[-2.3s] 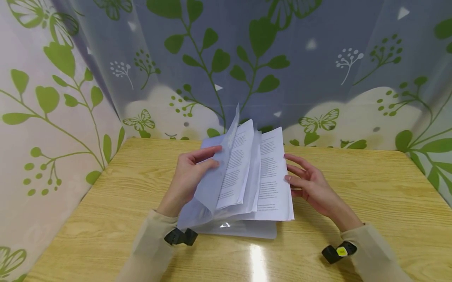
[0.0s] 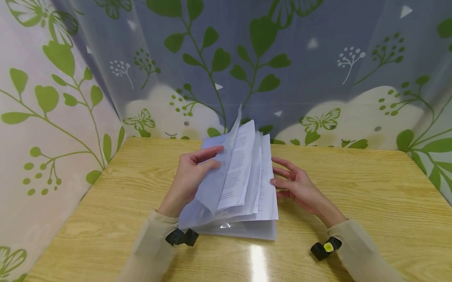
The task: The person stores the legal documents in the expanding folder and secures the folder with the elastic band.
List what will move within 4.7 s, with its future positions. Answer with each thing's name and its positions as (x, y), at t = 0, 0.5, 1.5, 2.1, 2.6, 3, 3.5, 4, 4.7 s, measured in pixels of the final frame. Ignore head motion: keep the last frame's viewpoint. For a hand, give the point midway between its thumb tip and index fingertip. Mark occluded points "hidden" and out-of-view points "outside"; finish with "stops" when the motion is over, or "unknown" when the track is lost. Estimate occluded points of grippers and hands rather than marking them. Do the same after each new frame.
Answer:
left hand: (221, 155) (222, 156) (225, 158) (231, 162) (238, 167) (242, 170) (249, 178) (252, 181) (258, 184)
right hand: (269, 168) (266, 167) (263, 166) (267, 169) (272, 175) (281, 175) (290, 178) (288, 183) (289, 186)

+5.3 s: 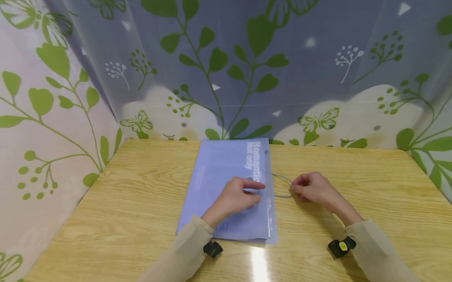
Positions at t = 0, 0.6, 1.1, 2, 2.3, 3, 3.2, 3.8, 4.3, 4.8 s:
left hand: (260, 190) (245, 196) (243, 198) stops
right hand: (288, 186) (288, 181) (286, 179) (266, 176) (260, 176) (255, 180) (255, 180) (252, 180) (250, 181) (249, 180)

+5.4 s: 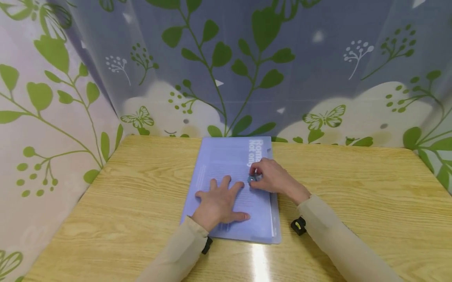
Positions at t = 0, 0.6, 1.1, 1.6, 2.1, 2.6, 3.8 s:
right hand: (251, 179) (250, 178) (250, 179) (250, 178) (250, 179) (251, 179) (263, 183)

